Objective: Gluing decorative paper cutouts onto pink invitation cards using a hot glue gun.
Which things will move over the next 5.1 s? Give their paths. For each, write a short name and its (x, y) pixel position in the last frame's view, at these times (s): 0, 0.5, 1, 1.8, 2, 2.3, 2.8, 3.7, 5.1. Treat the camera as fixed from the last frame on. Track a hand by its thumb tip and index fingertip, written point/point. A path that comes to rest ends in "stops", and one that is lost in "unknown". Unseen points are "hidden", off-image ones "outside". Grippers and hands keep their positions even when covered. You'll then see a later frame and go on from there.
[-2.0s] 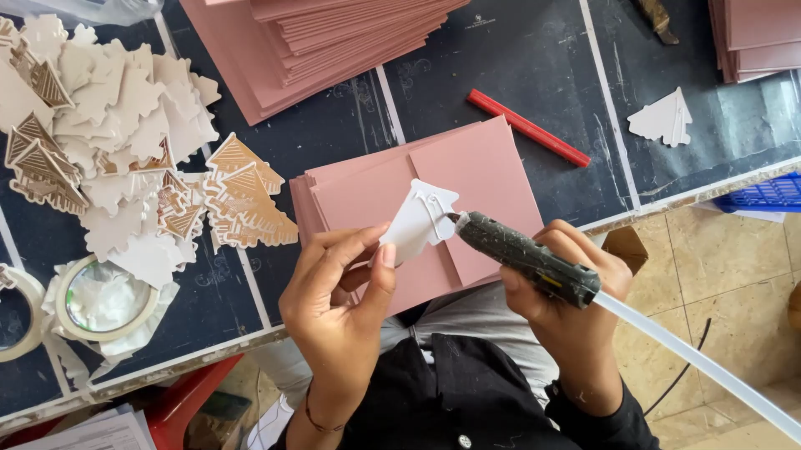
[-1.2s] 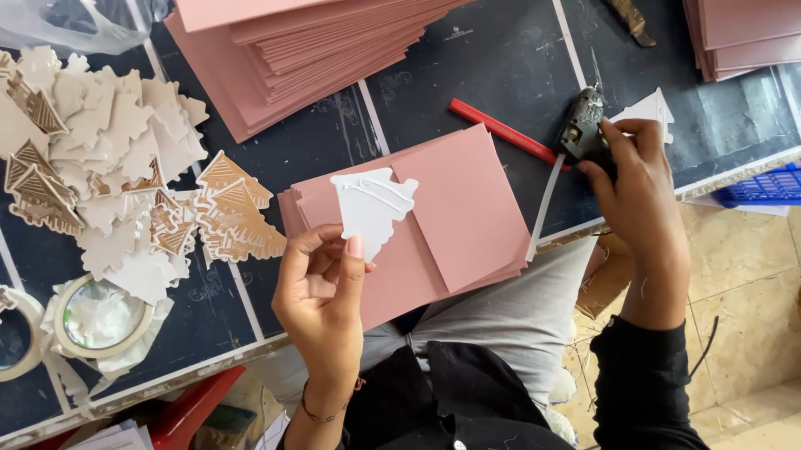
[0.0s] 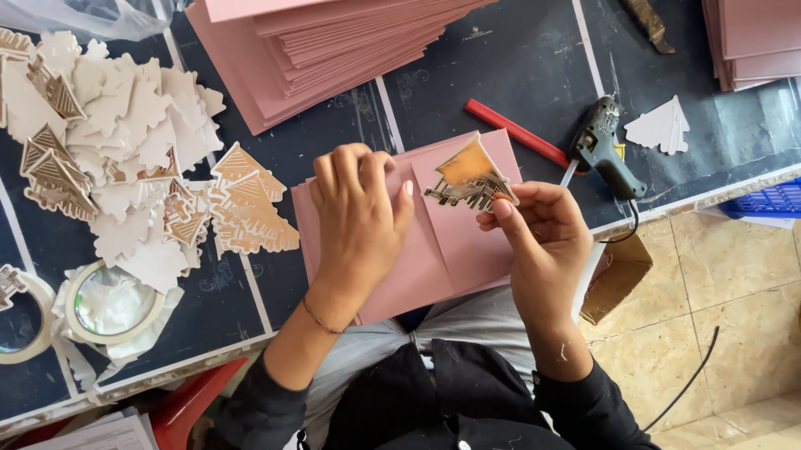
gold and white house cutout: (472, 175) (511, 156) (437, 179) (427, 226) stops
bunch of gold house cutouts: (247, 195) (247, 195) (247, 195) (247, 195) (247, 195) (247, 195) (247, 195) (247, 195) (231, 184)
left hand: (407, 188)/(388, 173) (335, 145)/(355, 168) (447, 254)/(407, 201) (402, 246)/(387, 255) (403, 247)/(387, 257) (403, 248)/(387, 262) (403, 250)/(388, 263) (406, 253)/(388, 265) (243, 198)/(206, 190)
right hand: (500, 204)/(514, 192) (539, 189)/(549, 178) (471, 205)/(479, 193) (458, 232)/(465, 217) (457, 230)/(463, 220) (456, 230)/(460, 219) (455, 229)/(459, 221) (455, 229)/(458, 221) (470, 203)/(467, 202)

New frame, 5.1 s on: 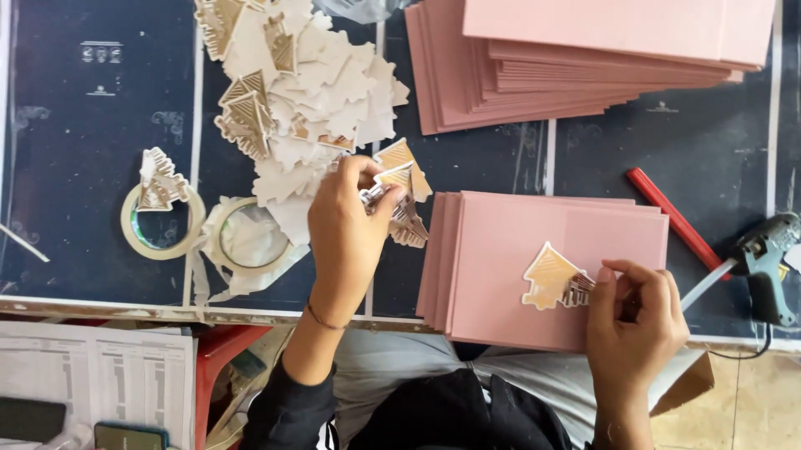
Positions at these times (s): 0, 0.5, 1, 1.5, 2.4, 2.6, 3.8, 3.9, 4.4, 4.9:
bunch of gold house cutouts: (394, 175) (403, 172) (378, 170) (395, 193) (198, 179) (142, 203) (164, 200) stops
gold and white house cutout: hidden hidden hidden hidden (392, 220) (392, 220) (385, 247) (359, 245) (111, 226) (111, 226)
small stack of gold house cutouts: hidden hidden hidden hidden hidden hidden (391, 215) (391, 215) (391, 215) (378, 229)
left hand: (399, 191)/(378, 174) (409, 172)/(383, 146) (379, 157)/(356, 181) (389, 187)/(384, 164) (174, 177)/(167, 163) (109, 198)/(104, 195) (382, 247)/(367, 245) (345, 247)/(333, 240) (195, 164)/(164, 152) (392, 236)/(369, 214)
right hand: (614, 269)/(611, 267) (604, 263)/(607, 263) (601, 263)/(603, 266) (597, 264)/(595, 271) stops

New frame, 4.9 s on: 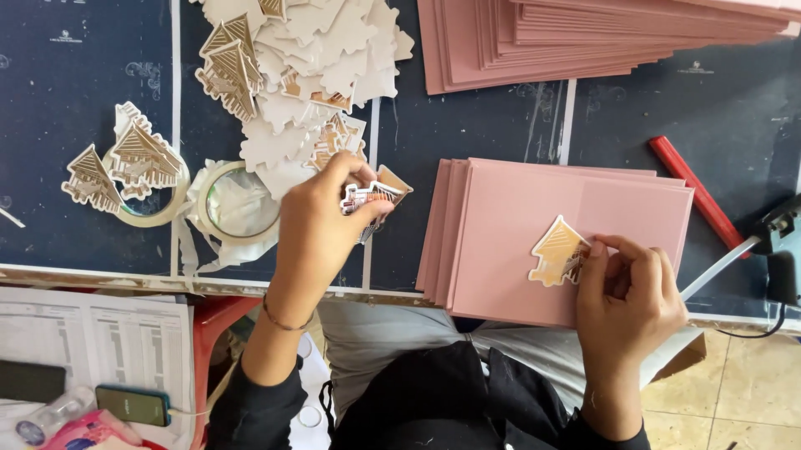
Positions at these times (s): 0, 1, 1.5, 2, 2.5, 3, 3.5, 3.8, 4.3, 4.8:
gold and white house cutout: (558, 251) (556, 253) (555, 257) (554, 259) (555, 267) (562, 268) (565, 274) (567, 272) (567, 267) (572, 263)
small stack of gold house cutouts: (376, 196) (378, 202) (383, 232) (98, 137) (116, 153) stops
handful of white and gold cutouts: hidden hidden hidden (296, 35) (296, 35) (275, 14) outside outside (319, 153) (321, 161)
left hand: (391, 204)/(366, 180) (383, 208)/(385, 161) (380, 220)/(370, 205) (39, 111)/outside (359, 102)/(305, 1) (348, 66)/outside outside/(286, 3) outside (302, 179)/(259, 153) (408, 218)/(351, 183)

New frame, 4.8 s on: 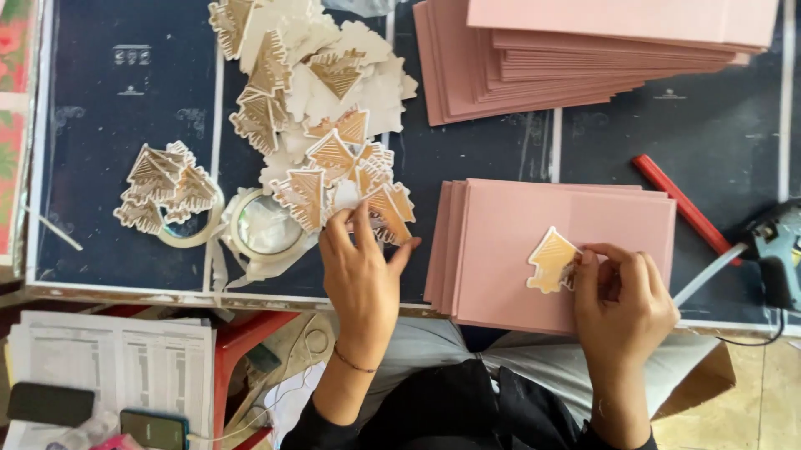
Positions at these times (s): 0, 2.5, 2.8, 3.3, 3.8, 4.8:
black hot glue gun: (773, 247) outside outside outside (726, 367) (685, 370)
gold and white house cutout: (554, 261) (645, 280) hidden hidden hidden hidden
pink folded invitation card: (622, 18) (729, 39) (578, 239) (561, 233) stops
gold and white house cutout: (390, 210) (433, 223) (433, 223) (415, 212) (513, 264) (585, 294)
left hand: (415, 234)/(364, 203) (643, 54)/(650, 90) (578, 307)/(573, 261) (420, 244)/(428, 233) (478, 276)/(476, 268) (544, 307)/(534, 297)
right hand: (599, 249)/(595, 251) outside outside outside (695, 382)/(679, 340) (652, 366)/(658, 373)

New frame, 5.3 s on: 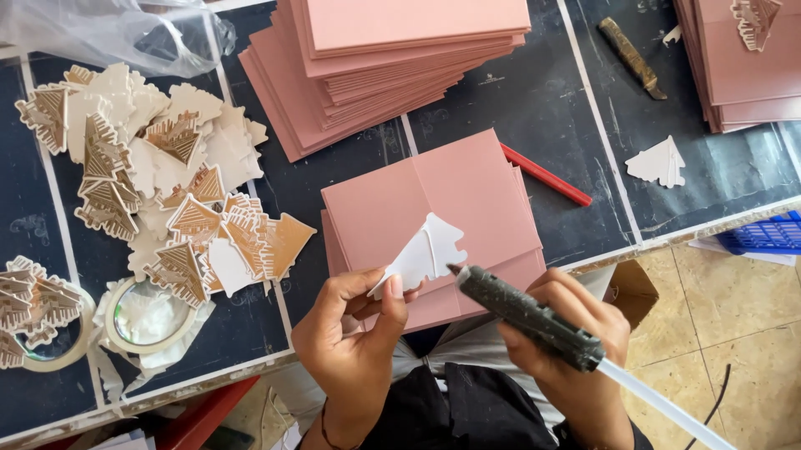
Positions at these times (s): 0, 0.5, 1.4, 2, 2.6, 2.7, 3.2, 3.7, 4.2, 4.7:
black hot glue gun: (528, 315) (519, 298) (584, 178) stops
pink folded invitation card: (429, 212) (429, 212) (429, 212) (429, 212) (429, 212) (429, 212) (423, 249) stops
gold and white house cutout: (423, 254) (419, 249) (359, 232) (390, 230) (428, 216) (446, 206) (462, 209) (433, 234) (435, 194) (431, 202)
left hand: (398, 282)/(387, 280) (394, 279)/(384, 279) (342, 254)/(330, 257) (373, 263)/(365, 265) (434, 270)/(428, 251) (450, 270)/(440, 234) (432, 299)/(422, 246) (398, 263)/(397, 250) (397, 238)/(393, 238) (391, 222)/(376, 244)
right hand: (500, 320)/(527, 323) (495, 301)/(532, 317) (744, 10)/outside (523, 244)/(517, 236) (456, 285)/(459, 266) (502, 234)/(497, 233) (503, 219)/(502, 212) (471, 242)/(469, 235) (471, 209)/(468, 201) (463, 216)/(463, 208)

